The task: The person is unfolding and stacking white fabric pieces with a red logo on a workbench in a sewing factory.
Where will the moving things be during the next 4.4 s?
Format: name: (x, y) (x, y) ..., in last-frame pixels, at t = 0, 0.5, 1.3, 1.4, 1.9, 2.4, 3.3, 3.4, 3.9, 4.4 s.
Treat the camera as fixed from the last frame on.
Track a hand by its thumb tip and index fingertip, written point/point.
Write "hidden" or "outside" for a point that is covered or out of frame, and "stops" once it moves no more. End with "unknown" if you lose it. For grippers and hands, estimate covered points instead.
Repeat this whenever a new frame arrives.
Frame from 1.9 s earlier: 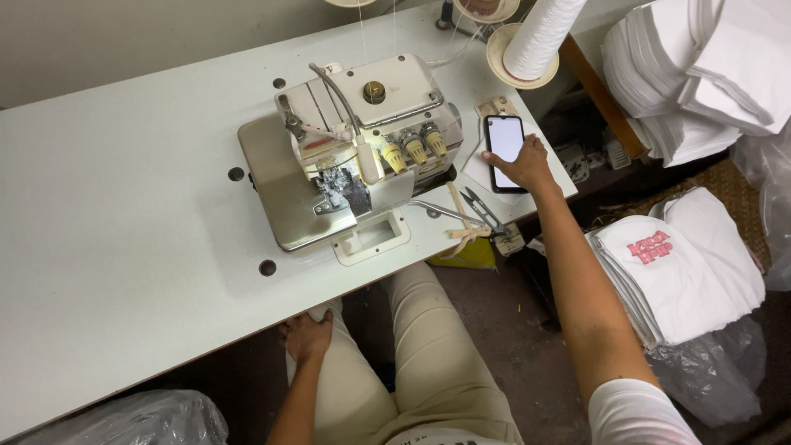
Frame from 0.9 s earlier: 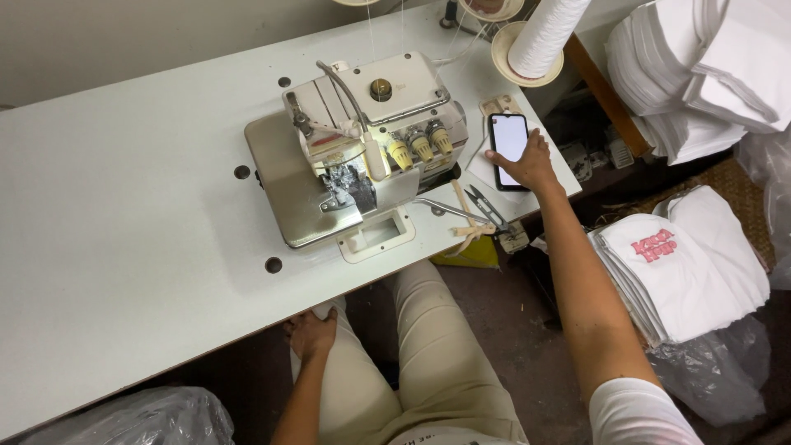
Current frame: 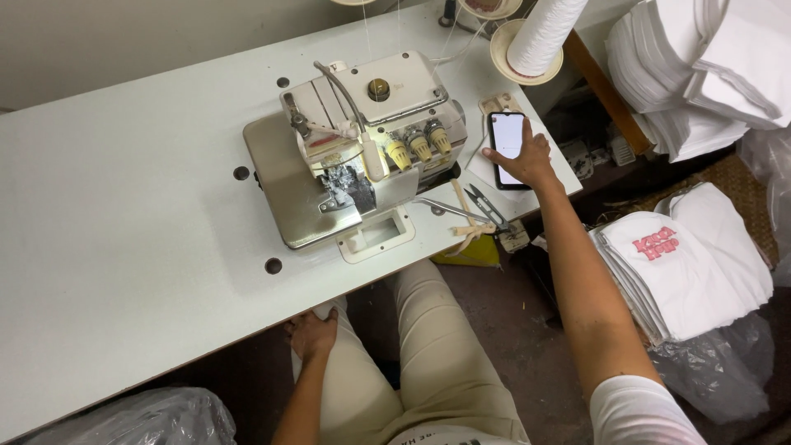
right hand: (483, 152)/(528, 121) (487, 158)/(528, 125) (485, 160)/(523, 123) (485, 160)/(523, 123) (522, 152)/(540, 132) (550, 166)/(542, 156) (561, 158)/(546, 157) (551, 167)/(539, 168) (552, 171)/(536, 177) (542, 176)/(547, 170)

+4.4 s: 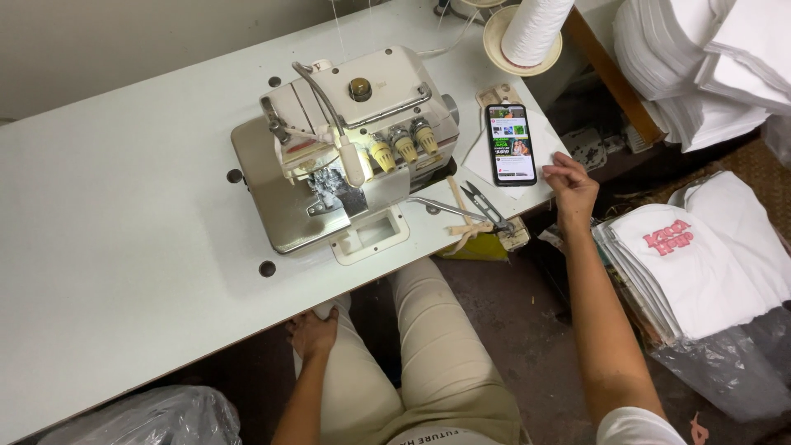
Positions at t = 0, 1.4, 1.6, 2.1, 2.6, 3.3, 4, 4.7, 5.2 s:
right hand: (542, 171)/(548, 164) (527, 155)/(546, 150) (530, 168)/(544, 148) (530, 170)/(544, 147) (552, 158)/(553, 151) (552, 157)/(549, 151) (541, 132)/(535, 121) (519, 143)/(519, 121) (521, 149)/(513, 127)

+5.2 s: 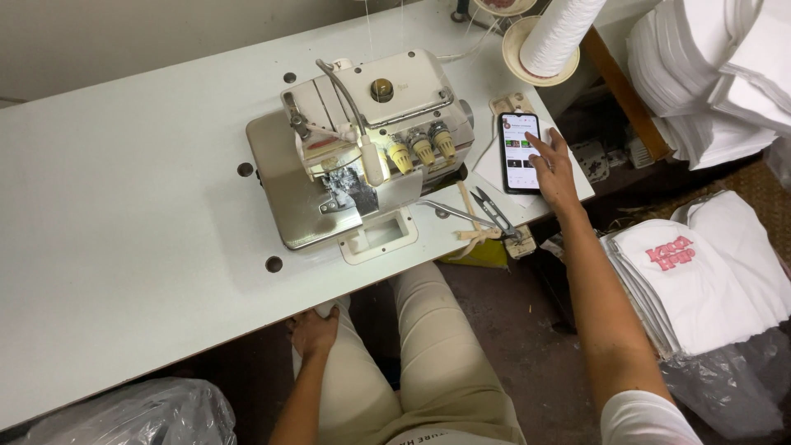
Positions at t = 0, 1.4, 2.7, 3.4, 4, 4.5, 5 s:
clear plastic bag of fabric: (145, 417) (145, 417) (145, 417) (145, 417) (145, 417) outside outside
left hand: (336, 306)/(309, 310) (336, 307)/(309, 309) (333, 306)/(311, 311) (334, 306)/(311, 310) (341, 322)/(310, 296) outside/(202, 444) outside
right hand: (532, 158)/(525, 136) (540, 159)/(543, 126) (540, 157)/(541, 129) (537, 157)/(542, 128) (467, 245)/(461, 248) (401, 322)/(397, 307) (411, 308)/(401, 295)

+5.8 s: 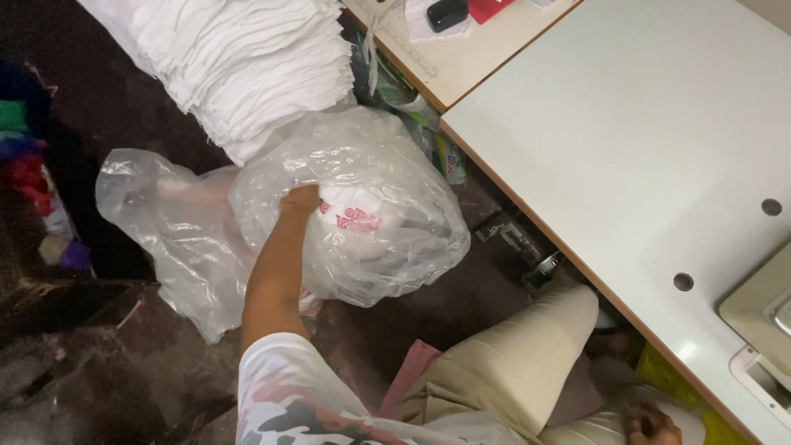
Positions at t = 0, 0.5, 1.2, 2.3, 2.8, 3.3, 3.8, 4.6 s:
clear plastic bag of fabric: (352, 205) (356, 195) (336, 214) (379, 224) stops
stack of white fabric pieces with red logo: (351, 213) (352, 199) (335, 221) (444, 357) (684, 339) (635, 335) (625, 191) (625, 191)
left hand: (316, 204)/(317, 198) (336, 192)/(335, 185) (333, 238)/(327, 222) (447, 291)/(456, 304) (689, 430)/(666, 294) (625, 308)/(615, 283) (563, 130)/(553, 88) (627, 290)/(657, 267)
right hand: (635, 415)/(634, 408) (631, 414)/(626, 403) (630, 417)/(628, 405) (466, 401)/(494, 338) outside/(670, 310) outside/(686, 323) outside (597, 417)/(593, 395)

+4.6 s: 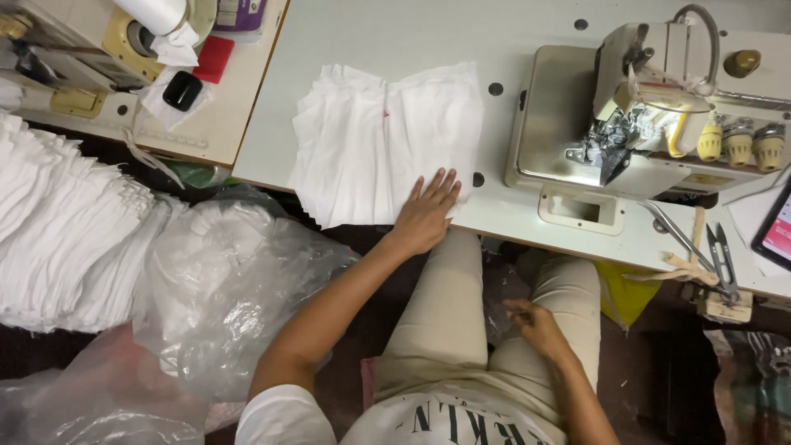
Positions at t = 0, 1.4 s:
left hand: (453, 214)/(460, 183) (305, 173)/(313, 159)

